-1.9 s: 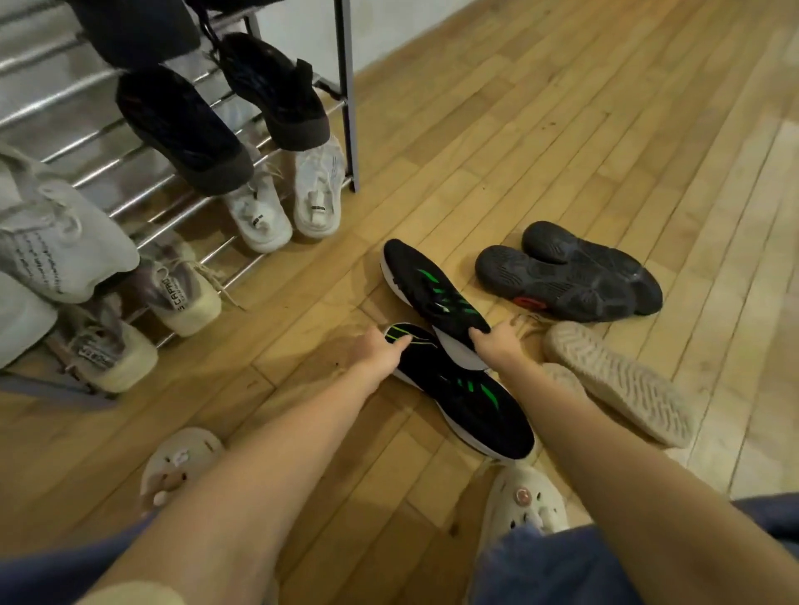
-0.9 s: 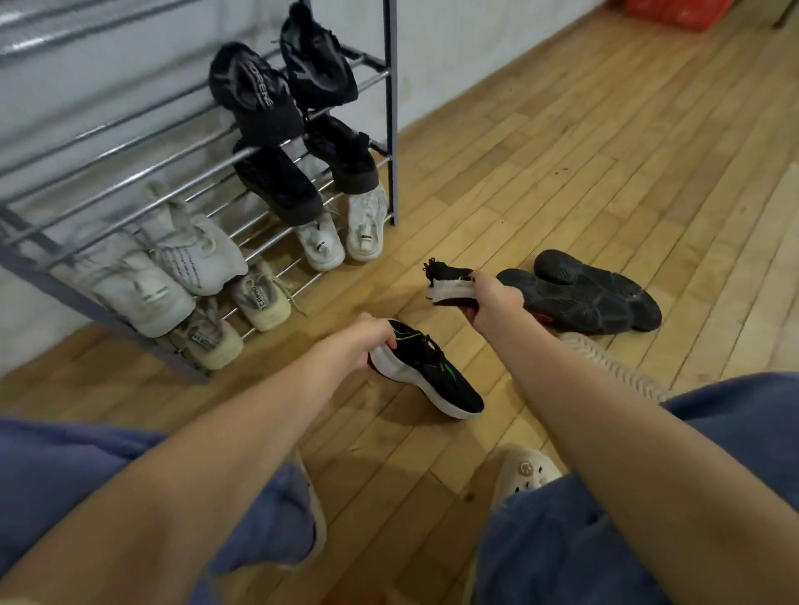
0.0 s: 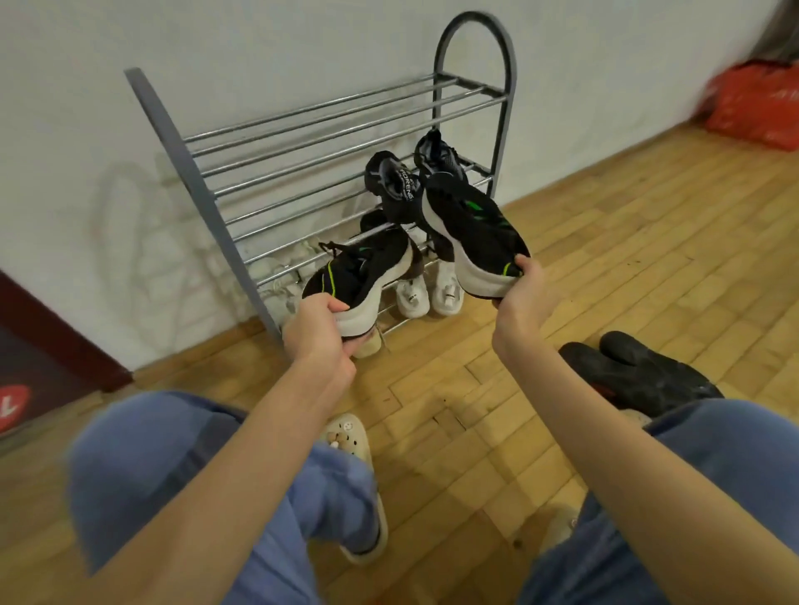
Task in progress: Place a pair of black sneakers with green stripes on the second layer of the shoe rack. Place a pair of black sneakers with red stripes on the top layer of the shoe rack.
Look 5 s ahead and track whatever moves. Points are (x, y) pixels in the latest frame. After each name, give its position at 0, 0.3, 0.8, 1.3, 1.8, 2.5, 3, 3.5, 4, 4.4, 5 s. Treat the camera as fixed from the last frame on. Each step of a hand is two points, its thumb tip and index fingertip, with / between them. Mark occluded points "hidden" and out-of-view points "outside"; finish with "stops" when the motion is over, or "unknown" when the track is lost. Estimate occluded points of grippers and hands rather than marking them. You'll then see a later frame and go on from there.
black sneaker with green stripes: (360, 277) (308, 262) (267, 246) (264, 242) stops
black sneaker with green stripes: (472, 234) (406, 238) (340, 215) (318, 216) (324, 221) stops
black sneaker with red stripes: (624, 380) (624, 380) (624, 380) (624, 380) (624, 380) (624, 380) (624, 380) (617, 379) (554, 345) (510, 314) (500, 322)
black sneaker with red stripes: (659, 367) (659, 367) (659, 367) (659, 367) (659, 367) (659, 367) (659, 367) (659, 367) (659, 367) (649, 363) (571, 321)
left hand: (346, 315)/(340, 304) (320, 297)/(307, 295) (299, 262)/(280, 279) (284, 266)/(280, 280) (360, 261)/(366, 253) (540, 277)/(543, 281) (578, 340)/(586, 326) (573, 380)/(592, 346) (545, 340)/(532, 348) (491, 319)/(504, 333) (486, 326)/(483, 334)
right hand: (519, 261)/(510, 263) (443, 259)/(446, 265) (372, 230)/(363, 232) (350, 225)/(347, 233) (441, 252)/(453, 256) (647, 341)/(652, 350) (646, 387)/(667, 389) (645, 399)/(659, 398) (648, 372)/(661, 371) (598, 351)/(611, 315) (551, 338)/(550, 300)

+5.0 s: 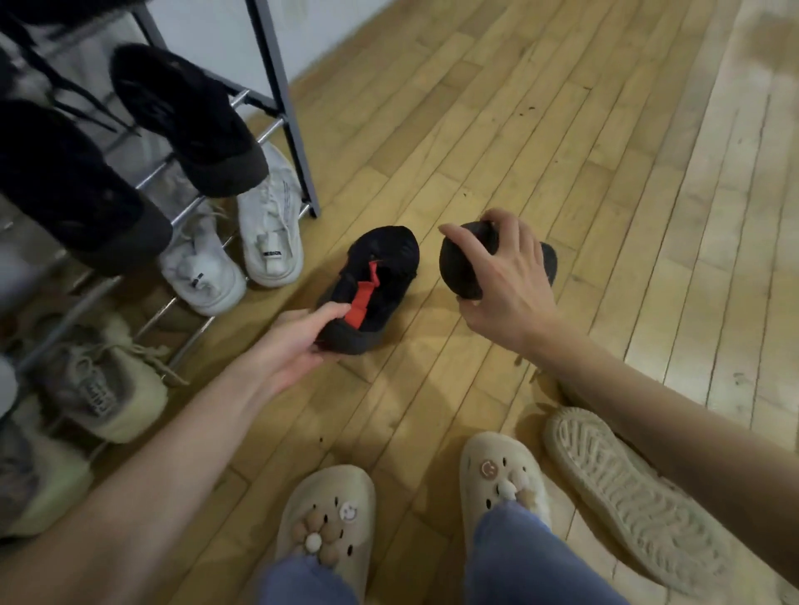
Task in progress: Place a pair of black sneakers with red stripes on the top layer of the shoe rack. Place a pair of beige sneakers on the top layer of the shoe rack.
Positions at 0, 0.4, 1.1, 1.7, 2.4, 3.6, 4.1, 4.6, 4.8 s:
black sneaker with red stripes: (371, 287) (308, 320) hidden hidden hidden hidden hidden hidden hidden
black sneaker with red stripes: (493, 259) (494, 267) hidden outside outside stops
beige sneaker: (639, 501) (639, 501) (639, 501) (639, 501) (639, 501) (646, 423) (500, 324) (431, 313) (416, 318)
beige sneaker: (665, 421) (665, 421) (665, 421) (665, 421) (665, 421) (665, 421) (665, 421) (669, 421) (608, 381)
left hand: (348, 304)/(350, 313) (288, 393)/(306, 378) unknown
right hand: (464, 296)/(447, 226) (477, 298)/(528, 206) unknown

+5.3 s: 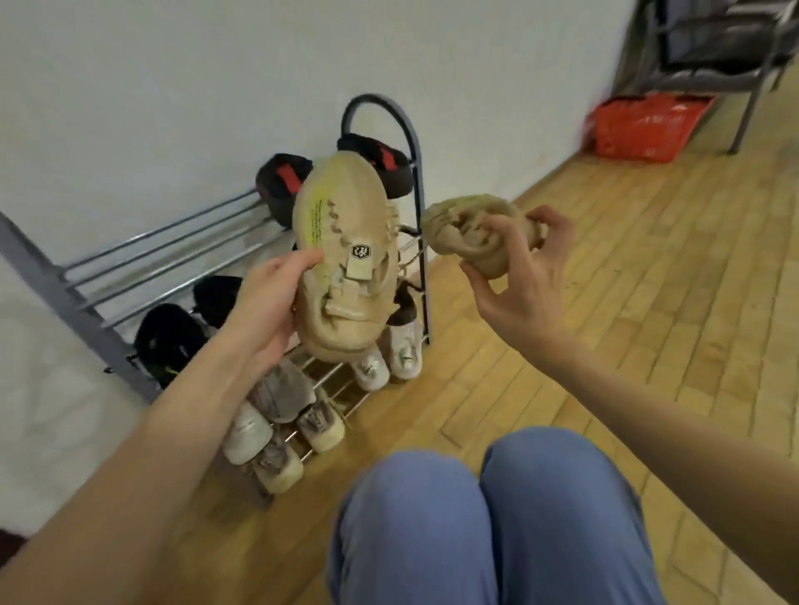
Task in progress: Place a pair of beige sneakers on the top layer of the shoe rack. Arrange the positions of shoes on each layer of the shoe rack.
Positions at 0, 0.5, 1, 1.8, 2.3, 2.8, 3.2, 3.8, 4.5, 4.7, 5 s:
black sneaker with red stripes: (282, 185) (282, 185) (282, 185) (282, 185) (282, 185) (271, 174) (289, 184) (291, 185) (307, 174) (322, 163) (328, 160)
black sneaker with red stripes: (378, 162) (378, 162) (378, 162) (378, 162) (378, 162) (378, 162) (365, 156) (360, 147) (366, 147) stops
beige sneaker: (346, 253) (152, 237) (148, 248) (114, 241) (102, 253) (95, 266) stops
beige sneaker: (481, 233) (232, 170) (200, 197) (197, 217) (185, 229) (178, 225) (173, 234) stops
left hand: (323, 252)/(335, 254) (102, 218)/(126, 219) (73, 225)/(99, 236) (160, 240)/(122, 226) (146, 289)/(116, 278) (188, 248)/(162, 203) (302, 218)/(277, 167) (306, 214)/(293, 191) (343, 187)/(335, 157) (363, 176)/(354, 149) (373, 172)/(361, 144)
right hand: (467, 261)/(490, 220) (266, 231)/(296, 190) (202, 223)/(239, 195) (208, 246)/(200, 204) (186, 256)/(194, 213) (246, 176)/(242, 160) (346, 176)/(369, 138) (358, 165)/(368, 152) (392, 172)/(398, 134) stops

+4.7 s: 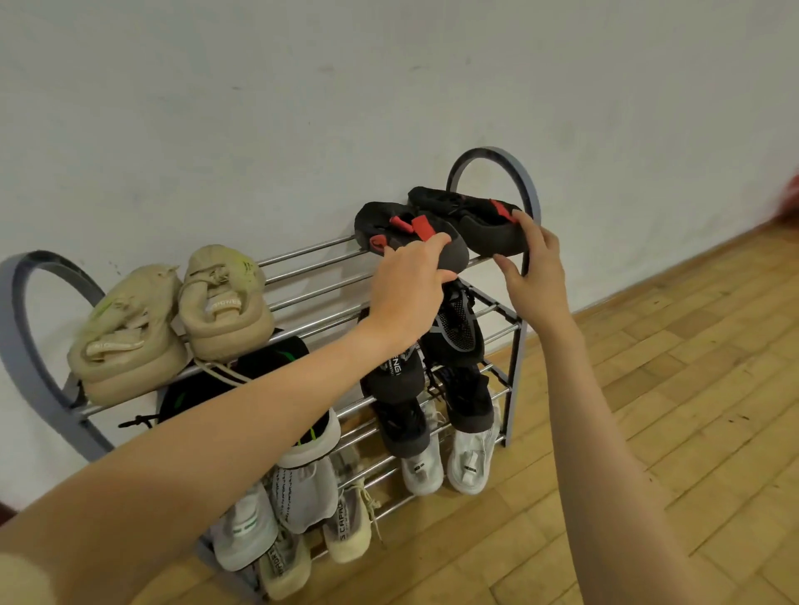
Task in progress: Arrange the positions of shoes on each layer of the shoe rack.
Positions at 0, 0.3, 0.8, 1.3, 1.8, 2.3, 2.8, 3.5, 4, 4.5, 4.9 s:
black sneaker with red stripes: (472, 218) (477, 220) (497, 233) stops
black and gray sneaker with white lettering: (393, 368) (393, 368) (393, 368) (399, 349) (405, 368) (405, 368) (405, 368) (398, 346) (394, 345) (392, 346) (410, 334)
black and gray sneaker with white lettering: (456, 327) (456, 327) (456, 327) (450, 319) (464, 333) (452, 329) (469, 349) (479, 323) (467, 305) (472, 310) (472, 310)
left hand: (452, 265)/(448, 228) (468, 259)/(460, 221) (442, 337)/(434, 314) (424, 376)/(393, 333) (438, 367)/(433, 323) (413, 344)/(423, 324) (416, 343)/(418, 321) (421, 364)/(402, 331) (424, 370)/(397, 330) (424, 388)/(383, 331) (453, 355)/(431, 343)
right hand: (498, 255)/(514, 210) (503, 255)/(516, 209) (473, 336)/(482, 316) (457, 367)/(458, 346) (475, 359)/(474, 346) (534, 344)/(513, 357) (532, 392)/(501, 390) (506, 338)/(510, 336) (472, 314)/(511, 300) (480, 337)/(513, 308) (484, 338)/(516, 304)

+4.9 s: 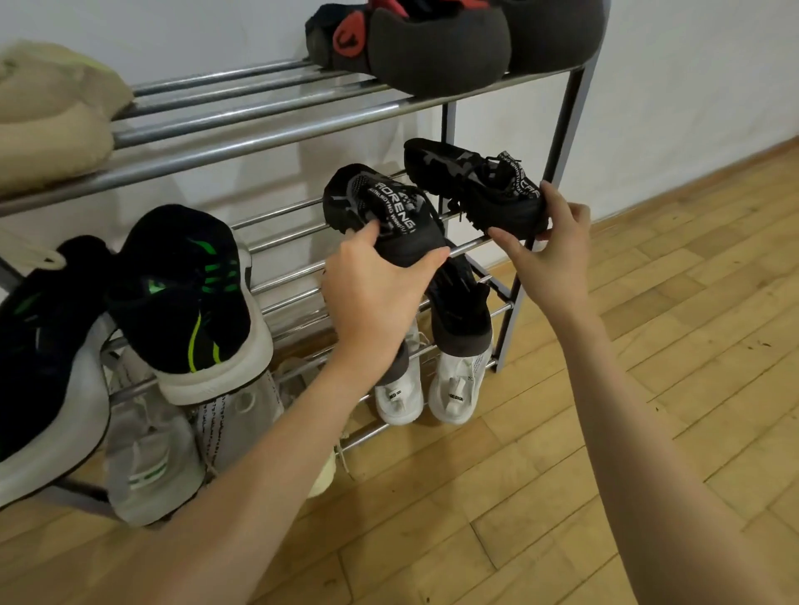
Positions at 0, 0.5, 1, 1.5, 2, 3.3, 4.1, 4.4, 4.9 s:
black and gray sneaker with white lettering: (385, 215) (412, 203) (416, 203) (417, 200) (417, 200) (417, 200) hidden hidden hidden
black and gray sneaker with white lettering: (477, 187) (484, 188) (488, 187) (512, 217) (512, 217) (512, 217) hidden hidden hidden
plain black shoe: (379, 349) (379, 349) (379, 349) (375, 321) (372, 329) (416, 300) stops
plain black shoe: (459, 306) (459, 306) (459, 306) (459, 306) (452, 342) (476, 306) (468, 314) stops
small white sneaker: (399, 393) (399, 393) (399, 393) (399, 393) (399, 393) (399, 393) (399, 393) (394, 391) (378, 398)
left hand: (448, 242)/(415, 226) (467, 242)/(435, 212) (469, 247)/(432, 206) (409, 369)/(398, 339) (409, 373)/(362, 322) (458, 337)/(432, 309) (399, 413)/(379, 414) (404, 397)/(399, 410) (406, 427)/(410, 419)
right hand: (492, 227)/(542, 180) (506, 227)/(538, 176) (506, 224)/(551, 188) (468, 338)/(497, 304) (449, 333)/(486, 290) (496, 323)/(512, 284) (456, 399)/(466, 412) (449, 395)/(458, 400) (476, 382)/(483, 376)

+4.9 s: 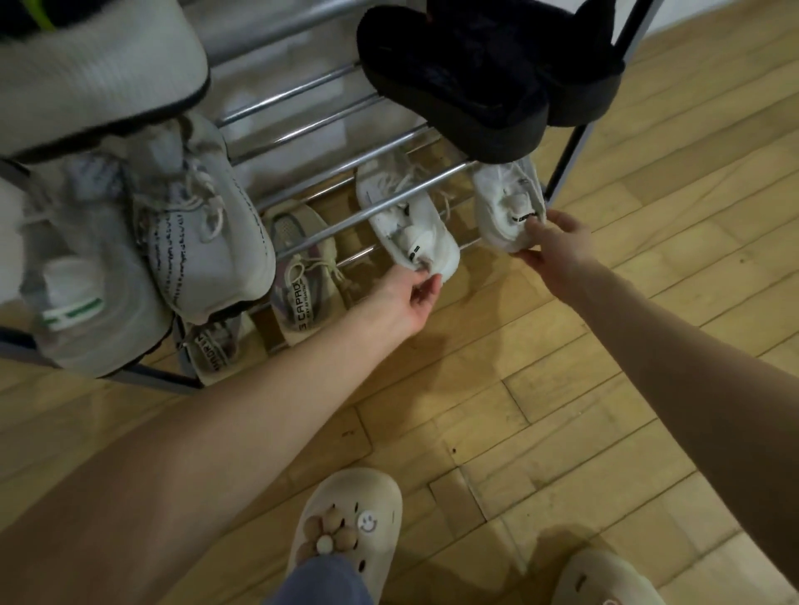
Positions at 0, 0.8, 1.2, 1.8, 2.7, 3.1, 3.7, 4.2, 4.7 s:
small white sneaker: (406, 218) (409, 208) (416, 205) (443, 189) stops
small white sneaker: (508, 200) (509, 184) (508, 183) (512, 186) stops
cream sneaker with lettered tongue: (222, 346) (222, 346) (222, 346) (222, 346) (222, 346) (216, 347) (216, 345) (214, 343) (175, 352)
cream sneaker with lettered tongue: (303, 274) (303, 274) (303, 274) (303, 274) (303, 274) (302, 289) (286, 306) (286, 306) (283, 317)
left hand: (434, 276)/(437, 269) (440, 275)/(440, 273) (455, 266)/(452, 265) (481, 233)/(472, 239) (318, 369)/(324, 382) (232, 346)/(261, 375) (225, 354)/(245, 369) (222, 350)/(247, 368) (194, 378)/(214, 372)
right hand: (527, 222)/(532, 216) (548, 195)/(548, 204) (542, 213)/(542, 218) (550, 227)/(551, 206) (420, 316)/(424, 302) (299, 312)/(336, 306) (308, 311)/(325, 300) (309, 315)/(327, 306) (215, 290)/(239, 289)

